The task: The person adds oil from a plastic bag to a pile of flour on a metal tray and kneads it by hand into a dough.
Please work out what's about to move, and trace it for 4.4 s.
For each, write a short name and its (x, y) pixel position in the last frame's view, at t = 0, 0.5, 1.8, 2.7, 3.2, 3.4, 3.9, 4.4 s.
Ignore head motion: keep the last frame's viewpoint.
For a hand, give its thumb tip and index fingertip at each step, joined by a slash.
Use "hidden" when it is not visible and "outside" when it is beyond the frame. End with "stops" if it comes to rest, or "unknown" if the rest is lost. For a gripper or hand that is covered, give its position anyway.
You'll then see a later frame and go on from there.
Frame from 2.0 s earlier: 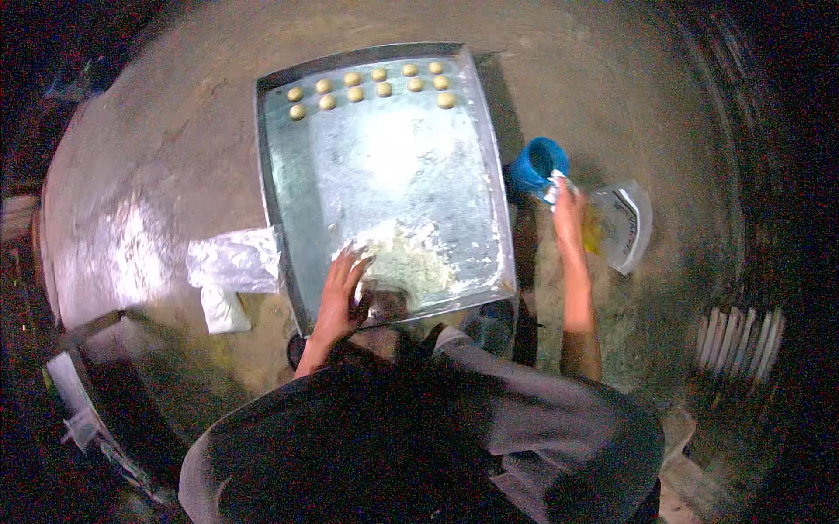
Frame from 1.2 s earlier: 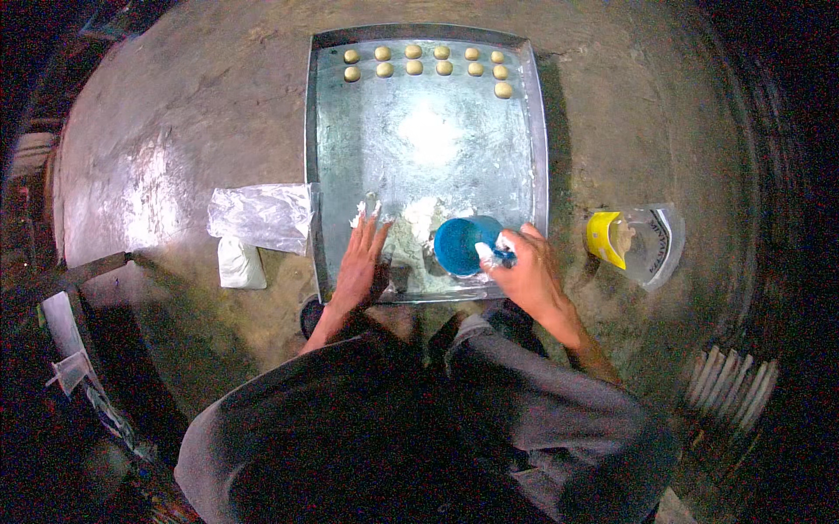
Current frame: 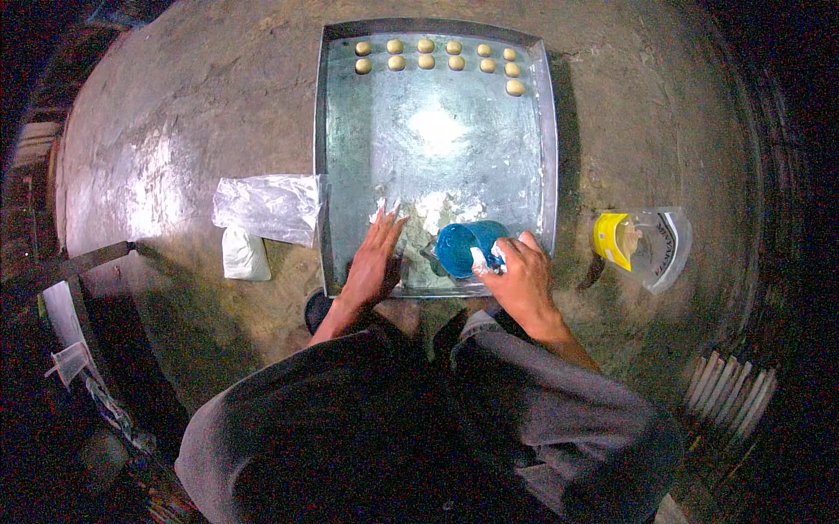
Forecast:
blue plastic mug: (471, 248) (504, 231) (587, 204) stops
clear and yellow plastic oil bag: (641, 245) (641, 245) (641, 245) (634, 251) (558, 297) (526, 286) (527, 278) (526, 276)
left hand: (393, 254)/(402, 217) (386, 251)/(393, 215) (368, 255)/(372, 226) (366, 280)/(372, 232) (383, 273)/(391, 227) (380, 269)/(386, 226) (389, 262)/(393, 226) (393, 260)/(397, 225)
right hand: (476, 269)/(494, 249) (527, 245)/(537, 234) (597, 228)/(607, 229) (641, 289)/(644, 286) (597, 303)/(595, 284) (578, 289)/(571, 274) (570, 273)/(556, 249) (566, 265)/(556, 248)

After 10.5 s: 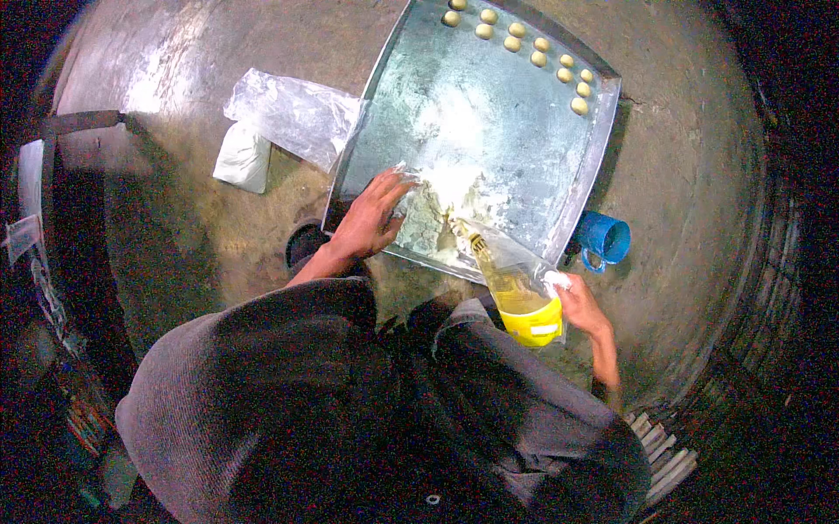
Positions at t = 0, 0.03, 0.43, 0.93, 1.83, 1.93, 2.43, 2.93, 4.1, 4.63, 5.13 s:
clear and yellow plastic oil bag: (518, 290) (518, 289) (520, 290) (520, 288) (547, 294) (546, 296) (555, 307) (555, 308) (592, 300) (627, 307) (624, 299)
left hand: (396, 217)/(415, 183) (395, 217)/(415, 183) (397, 216)/(415, 183) (405, 223)/(424, 191) (446, 223)/(459, 216) (448, 220)/(461, 213) (450, 222)/(469, 212) (455, 229)/(466, 217) (427, 198)/(434, 193) (436, 202)/(440, 195) (434, 174)/(446, 154)
right hand: (551, 285)/(541, 279) (550, 285)/(541, 280) (550, 290)/(545, 279) (553, 299)/(551, 283) (547, 314)/(537, 306) (545, 323)/(534, 311) (545, 320)/(537, 313) (548, 300)/(535, 296) (588, 354)/(589, 343) (589, 323)/(600, 316) (561, 343)/(566, 332)

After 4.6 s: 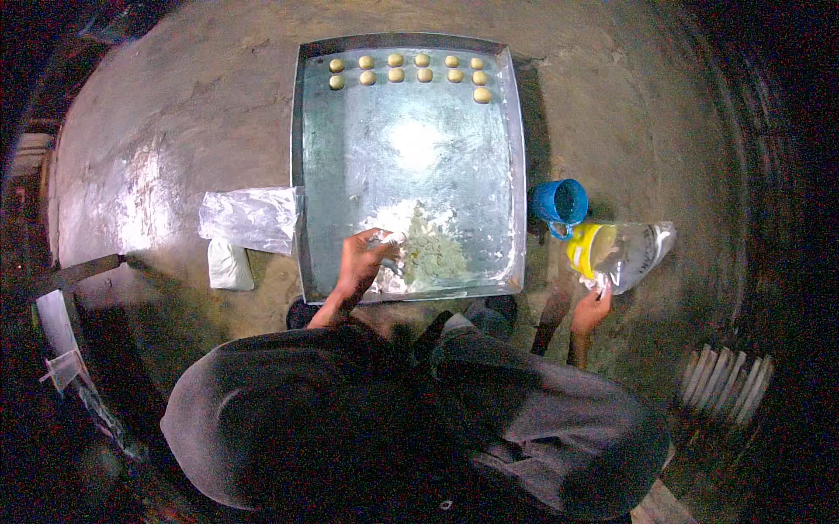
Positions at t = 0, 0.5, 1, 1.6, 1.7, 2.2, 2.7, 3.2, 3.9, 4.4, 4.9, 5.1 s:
pile of white flour dough: (419, 249) (419, 249) (419, 249) (388, 249) (387, 251) (386, 243) (401, 250) (382, 246) (396, 242) stops
left hand: (391, 243)/(393, 235) (369, 222)/(374, 200) (440, 259)/(437, 202) (348, 277)/(351, 240) (342, 281)/(345, 241) (349, 273)/(352, 240) (368, 265)/(382, 226) (341, 271)/(349, 235) (354, 262)/(359, 238) (356, 267)/(366, 231) (354, 280)/(361, 248) (356, 264)/(363, 234)
right hand: (596, 285)/(605, 274) (572, 317)/(573, 305) (448, 185)/(425, 173) (401, 262)/(385, 238) (410, 258)/(395, 239) (408, 255)/(402, 217) (429, 272)/(427, 240) (390, 265)/(376, 233) (399, 295)/(386, 270) (408, 245)/(403, 214) (425, 266)/(412, 242) (421, 263)/(416, 236)

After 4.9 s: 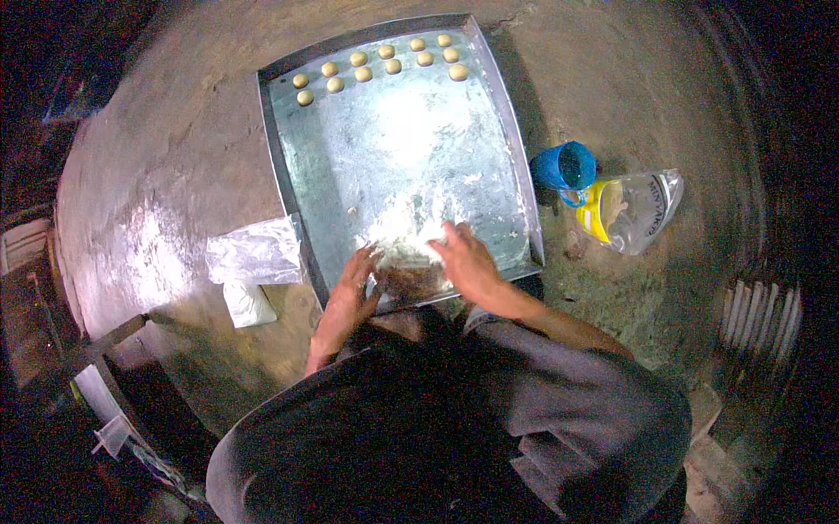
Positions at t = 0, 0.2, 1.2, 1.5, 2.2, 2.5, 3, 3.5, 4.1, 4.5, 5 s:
pile of white flour dough: (409, 244) (412, 243) (424, 238) (421, 241) (417, 242) (421, 242) (416, 234) (404, 236) (410, 231) (409, 234) (390, 250)
left hand: (378, 288)/(379, 256) (377, 272)/(377, 242) (381, 277)/(378, 235) (404, 280)/(408, 237) (362, 292)/(365, 257) (351, 276)/(354, 247) (362, 272)/(368, 253) (389, 298)/(396, 270) (332, 261)/(340, 240) (344, 251)/(350, 231) (333, 255)/(337, 235)
right hand: (447, 261)/(430, 238) (442, 259)/(432, 232) (406, 273)/(395, 254) (452, 265)/(433, 243) (428, 283)/(411, 256) (393, 300)/(374, 278) (410, 277)/(399, 265) (434, 265)/(414, 237) (385, 270)/(374, 253) (385, 269)/(365, 239) (390, 258)/(373, 247)

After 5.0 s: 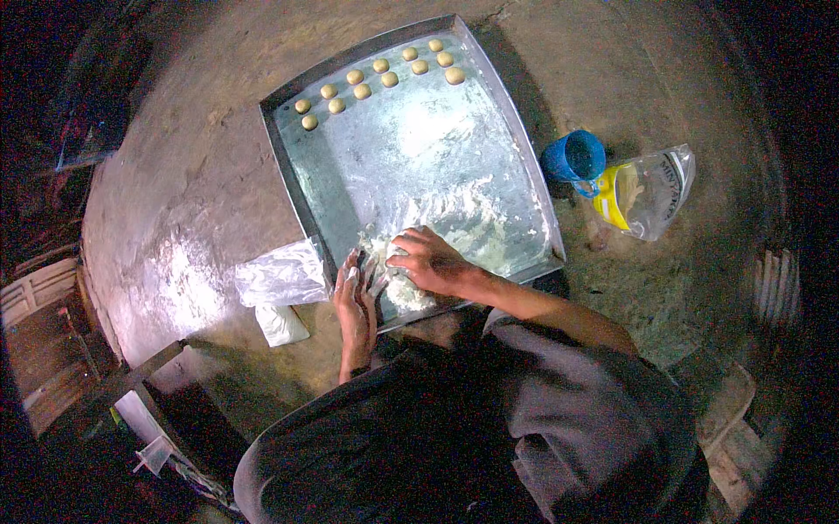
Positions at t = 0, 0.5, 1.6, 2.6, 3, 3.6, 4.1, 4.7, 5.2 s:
pile of white flour dough: (408, 262) (400, 264) (438, 249) (440, 241) (427, 243) (418, 252) stops
left hand: (353, 273)/(355, 253) (363, 272)/(353, 247) (407, 304)/(410, 251) (439, 286)/(440, 240) (415, 273)/(422, 239) (389, 282)/(388, 258) (390, 273)/(390, 249) (400, 272)/(397, 245) (399, 270)/(396, 246)
right hand: (409, 270)/(391, 260) (410, 280)/(397, 259) (488, 272)/(448, 252) (476, 275)/(475, 230) (451, 266)/(441, 218) (428, 271)/(408, 258) (442, 252)/(419, 219) (433, 248)/(427, 224) (436, 252)/(429, 210)

